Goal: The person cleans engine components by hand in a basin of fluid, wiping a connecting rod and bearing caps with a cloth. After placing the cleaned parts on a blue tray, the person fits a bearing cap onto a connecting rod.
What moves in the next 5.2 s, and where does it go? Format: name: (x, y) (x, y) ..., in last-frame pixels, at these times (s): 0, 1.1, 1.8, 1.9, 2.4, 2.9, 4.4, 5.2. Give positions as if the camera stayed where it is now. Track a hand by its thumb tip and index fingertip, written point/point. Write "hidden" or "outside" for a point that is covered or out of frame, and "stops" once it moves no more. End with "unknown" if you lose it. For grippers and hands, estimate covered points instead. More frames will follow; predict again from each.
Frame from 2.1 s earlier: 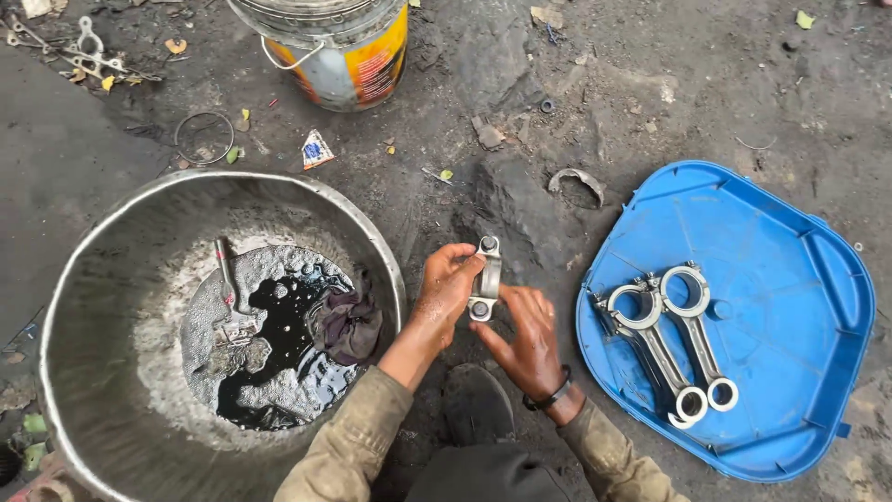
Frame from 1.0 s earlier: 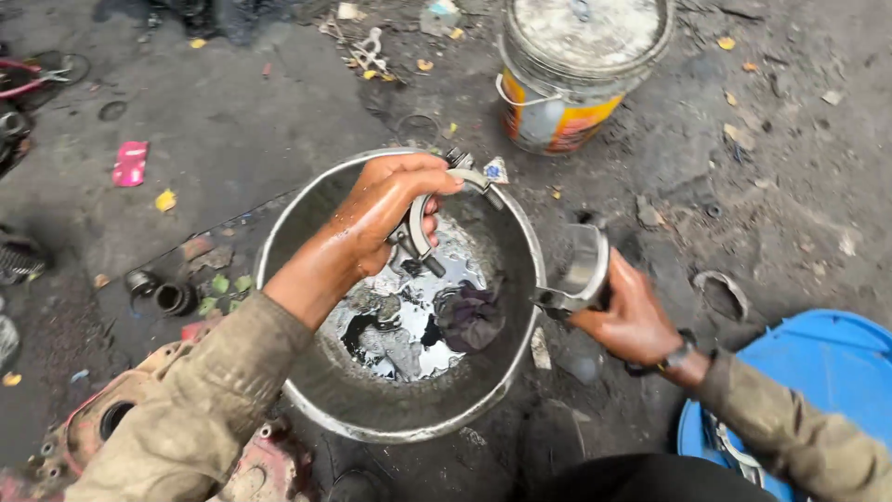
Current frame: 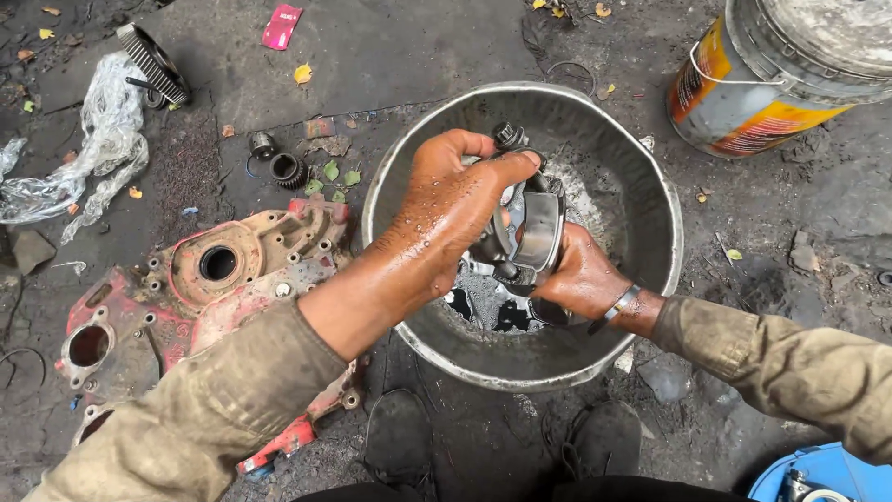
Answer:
curved metal bearing cap with bolts: (499, 202) (509, 197) (520, 207) (522, 203) (519, 253) (519, 263) (504, 272) (503, 274)
steel connecting rod: (544, 254) (531, 257) (536, 272) (537, 266) (547, 266) (546, 279) (540, 284) (545, 287)
left hand: (532, 156)/(511, 154) (532, 183)/(506, 176) (547, 212)/(514, 189) (543, 198)/(512, 185) (552, 180)/(521, 148) (548, 201)/(516, 176) (522, 215)/(475, 224) (517, 228)/(504, 203)
right hand: (515, 291)/(504, 251) (506, 299)/(496, 266) (509, 297)/(502, 271) (509, 294)/(501, 267) (517, 304)/(504, 272) (520, 318)/(497, 282) (512, 324)/(496, 293) (516, 328)/(499, 292)

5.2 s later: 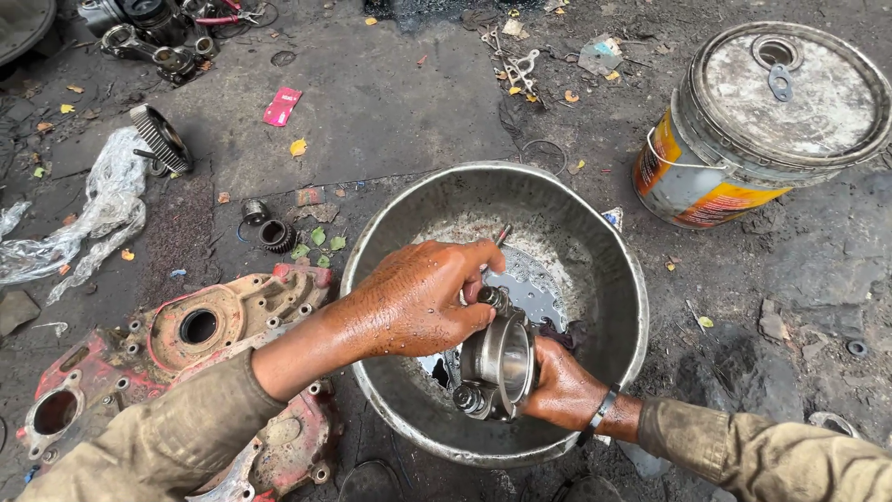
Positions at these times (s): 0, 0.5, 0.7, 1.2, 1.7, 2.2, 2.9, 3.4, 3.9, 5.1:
left hand: (493, 312)/(484, 285) (491, 296)/(472, 289) (494, 289)/(451, 305) (490, 310)/(477, 291) (491, 302)/(463, 304) (493, 304)/(454, 312) (496, 293)/(459, 305) (475, 305)/(451, 307) (466, 318)/(484, 304) (462, 318)/(476, 306)

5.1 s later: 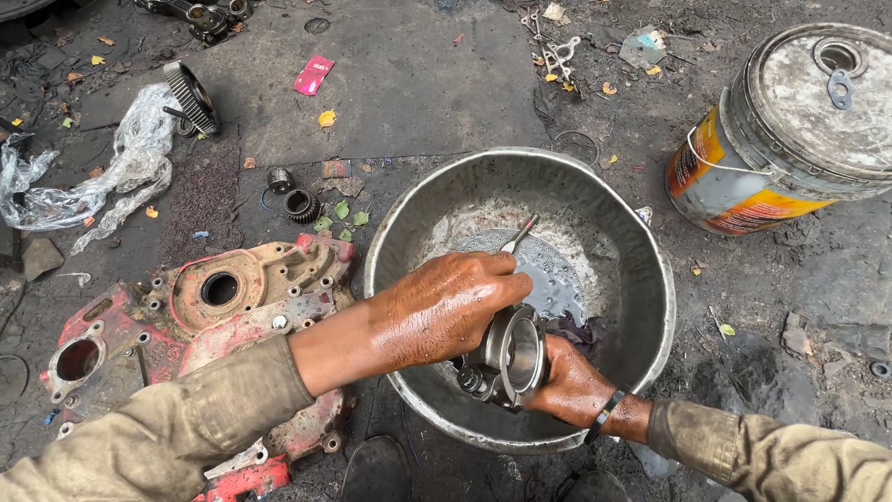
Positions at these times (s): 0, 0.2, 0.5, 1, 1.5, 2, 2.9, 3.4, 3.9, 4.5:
curved metal bearing cap with bolts: (496, 343) (492, 341) (495, 343) (488, 339) (479, 347) (474, 345) (475, 348) (472, 347) (475, 357) (521, 290)
steel connecting rod: (535, 370) (533, 369) (533, 372) (529, 367) (526, 370) (520, 374) (523, 377) (522, 372) (527, 378) (554, 368)
left hand: (495, 305)/(509, 294) (498, 299)/(495, 289) (496, 305)/(509, 303) (489, 300)/(488, 286) (490, 305)/(470, 301) (493, 298)/(458, 301) (474, 313)/(487, 295) (498, 301)/(450, 307) (496, 322)/(456, 307) (511, 315)/(501, 292)
right hand: (512, 401)/(500, 368) (510, 402)/(497, 370) (511, 403)/(498, 370) (507, 399)/(497, 366) (508, 402)/(496, 370) (497, 410)/(484, 375) (498, 415)/(485, 377) (495, 406)/(484, 373) (501, 416)/(486, 377) (532, 373)/(520, 340)

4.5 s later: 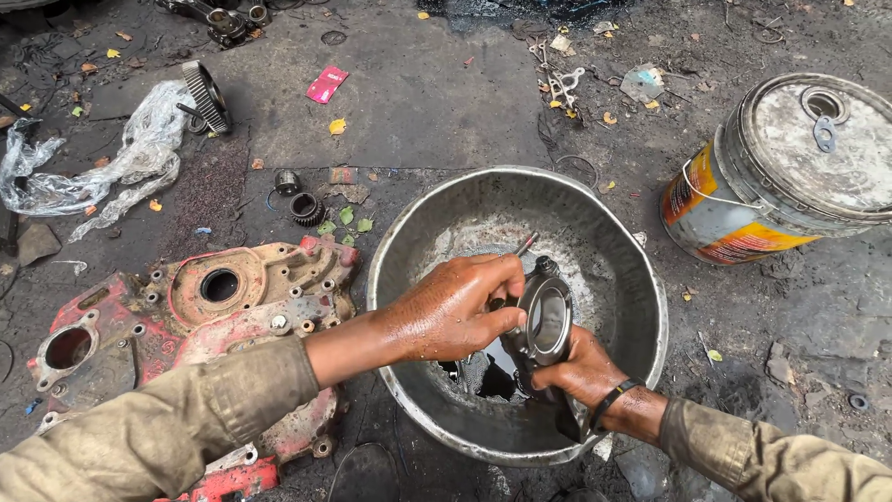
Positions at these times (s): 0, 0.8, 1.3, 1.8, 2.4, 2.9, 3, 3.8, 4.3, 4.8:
curved metal bearing cap with bolts: (530, 300) (528, 311) (515, 319) (515, 316) (507, 321) (506, 322) (505, 324) (497, 337) (499, 331) (502, 331)
steel connecting rod: (556, 379) (556, 391) (551, 391) (549, 392) (545, 392) (544, 395) (544, 396) (541, 402) stops
left hand: (525, 321)/(515, 299) (508, 319)/(510, 297) (505, 323)/(484, 315) (496, 330)/(469, 316) (488, 338)/(468, 325) (474, 337)/(445, 337) (480, 335)/(446, 347) (489, 354)/(461, 346) (486, 363)/(456, 349) (488, 352)/(447, 349)
right hand: (534, 383)/(523, 351) (535, 395)/(522, 361) (531, 402)/(520, 366) (530, 403)/(517, 368) (527, 404)/(511, 370) (527, 411)/(512, 375) (527, 412)/(512, 377) stops

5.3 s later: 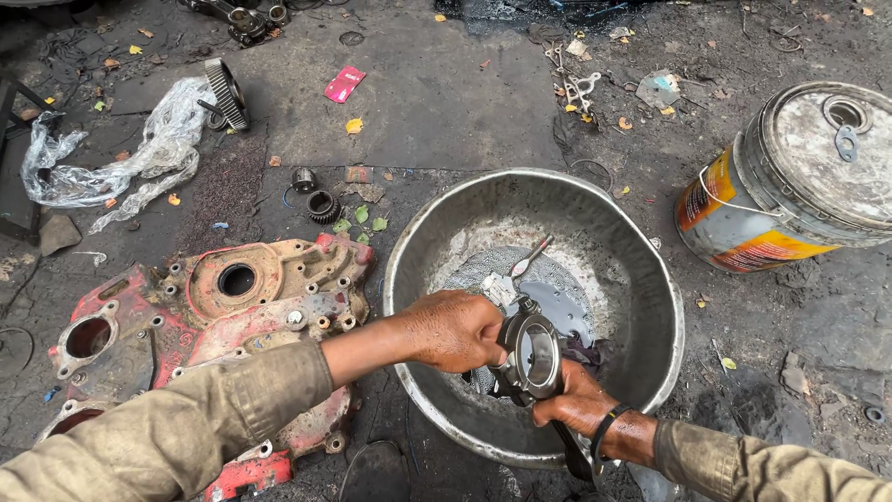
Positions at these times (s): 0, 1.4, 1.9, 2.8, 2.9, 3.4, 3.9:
left hand: (498, 357)/(479, 350) (482, 351)/(475, 351) (495, 366)/(478, 356) (498, 357)/(458, 359) (500, 352)/(455, 357) (498, 352)/(468, 358) (500, 346)/(466, 361)

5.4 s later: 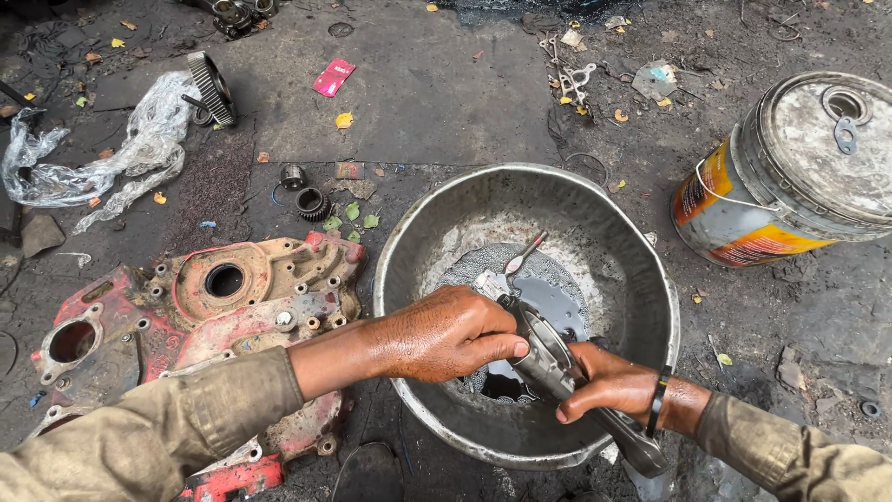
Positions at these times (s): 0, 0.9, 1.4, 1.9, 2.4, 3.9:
curved metal bearing cap with bolts: (519, 319) (533, 332) (523, 349) (710, 437) outside outside
steel connecting rod: (588, 397) (616, 397) (592, 411) (731, 500) outside outside
left hand: (522, 354)/(492, 357) (476, 299)/(454, 296) (452, 300)/(433, 290) (472, 312)/(469, 292) (476, 244)/(472, 226) (399, 252)/(397, 230)
right hand: (563, 417)/(547, 378) (580, 400)/(578, 365) (557, 407)/(569, 372) outside/(727, 468) outside outside

